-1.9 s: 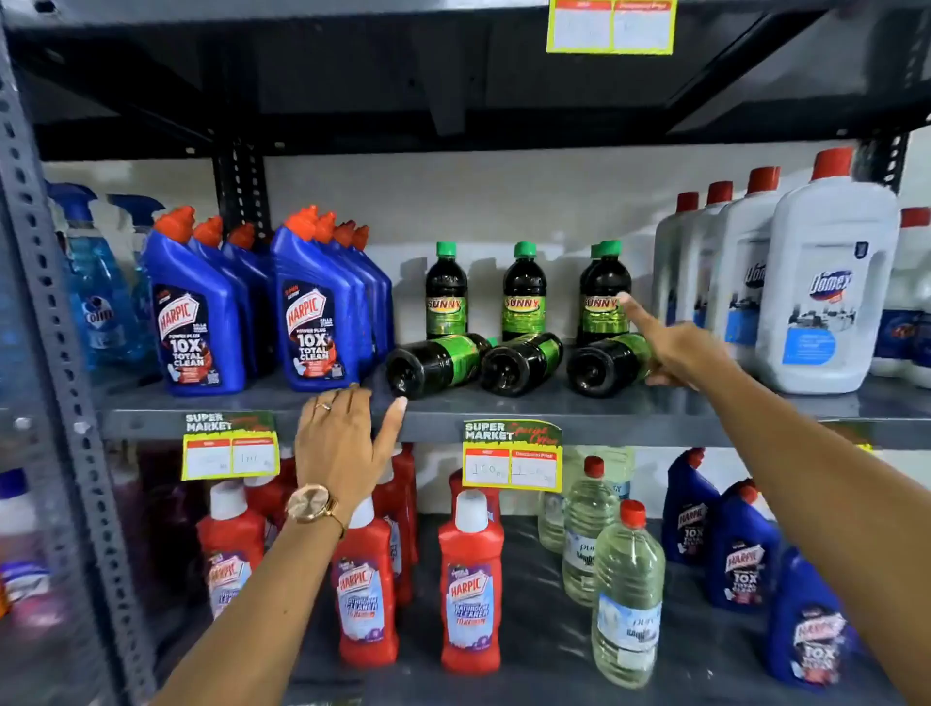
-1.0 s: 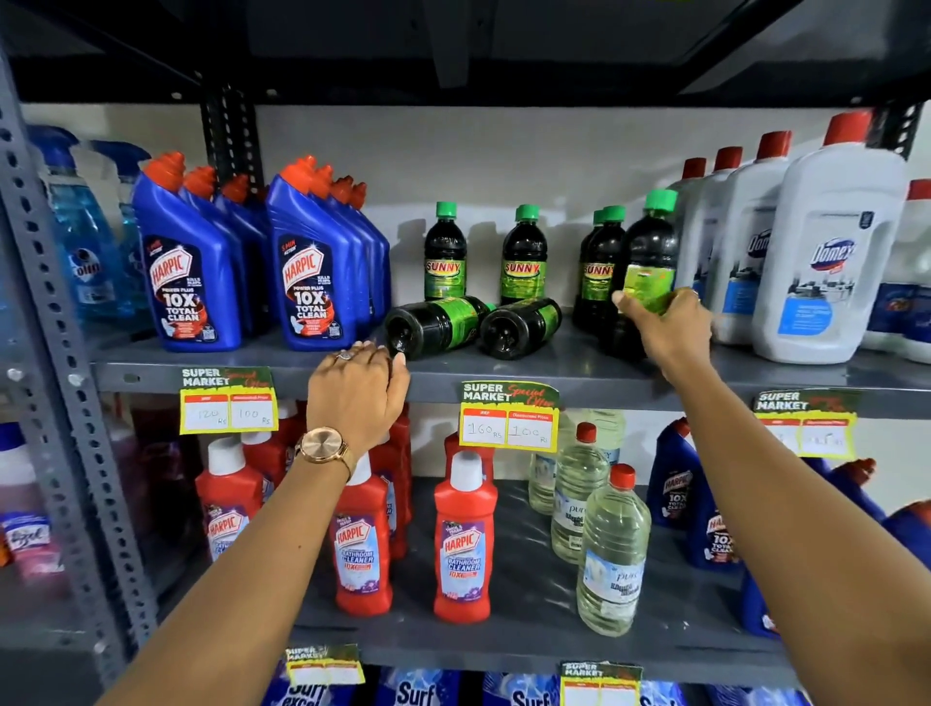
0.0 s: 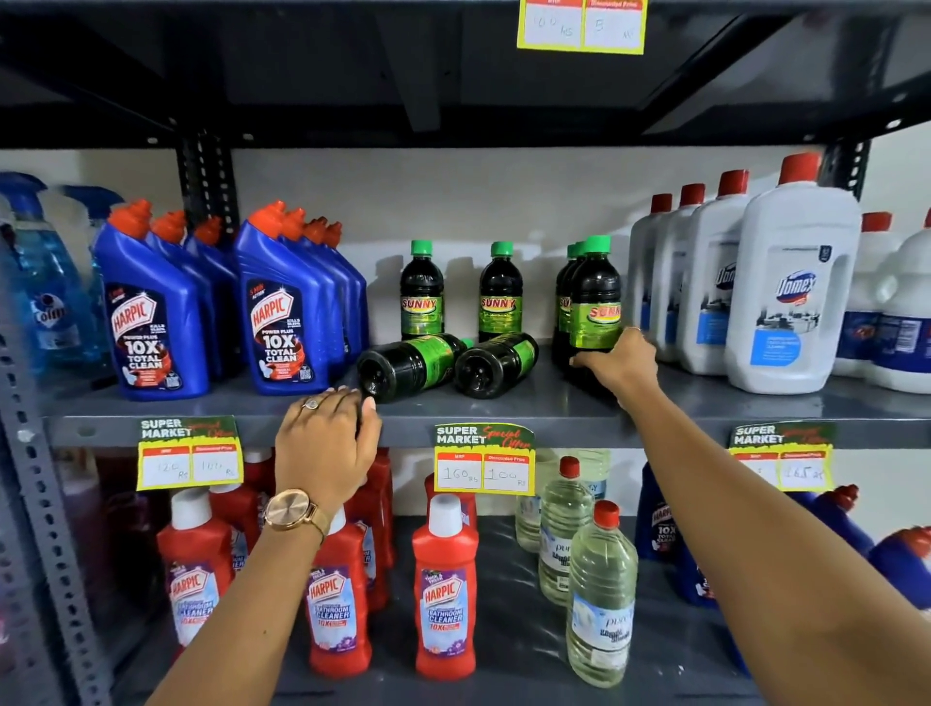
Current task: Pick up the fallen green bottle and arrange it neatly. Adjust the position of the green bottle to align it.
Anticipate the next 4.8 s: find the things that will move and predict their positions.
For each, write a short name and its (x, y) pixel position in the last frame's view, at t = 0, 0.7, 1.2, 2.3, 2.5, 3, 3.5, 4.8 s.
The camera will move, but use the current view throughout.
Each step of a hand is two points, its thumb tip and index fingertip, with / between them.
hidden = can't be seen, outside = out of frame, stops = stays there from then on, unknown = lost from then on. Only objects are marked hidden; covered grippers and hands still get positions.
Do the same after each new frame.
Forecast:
dark Sunny bottle with green cap and label: (496, 364) (496, 364) (497, 367) (523, 313) (522, 311) (518, 312) (515, 310) (510, 312)
right hand: (567, 358)/(609, 346) (560, 353)/(640, 331) (484, 320)/(519, 348) (499, 357)/(519, 346) (478, 355)/(523, 344) (490, 367)/(521, 357) (469, 359)/(552, 342) (389, 333)/(418, 371)

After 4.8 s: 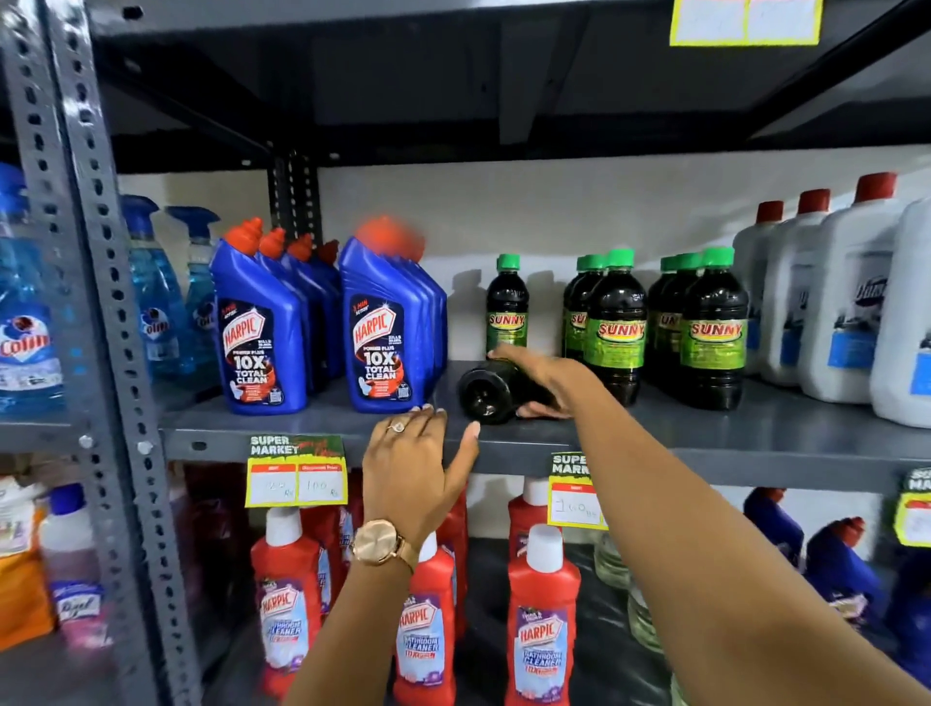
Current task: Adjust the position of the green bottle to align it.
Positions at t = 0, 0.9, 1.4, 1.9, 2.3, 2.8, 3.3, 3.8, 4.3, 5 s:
dark Sunny bottle with green cap and label: (503, 387) (518, 324) (517, 324) (516, 326) (521, 331) (519, 328) (517, 328) (517, 327) (516, 328) (525, 327)
left hand: (471, 432)/(439, 431) (470, 431)/(440, 429) (470, 432)/(440, 430) (470, 429)/(444, 429) (563, 417)/(504, 358) (535, 399)/(495, 365) (531, 398)/(489, 371) (530, 394)/(469, 344) (530, 394)/(465, 346) (607, 420)/(606, 419)
right hand: (488, 351)/(512, 391) (479, 374)/(537, 345) (486, 379)/(531, 353) (489, 382)/(518, 372) (600, 401)/(643, 396) (580, 387)/(614, 367) (580, 390)/(624, 368) (583, 400)/(629, 365) (582, 403)/(635, 363) (679, 399)/(720, 372)

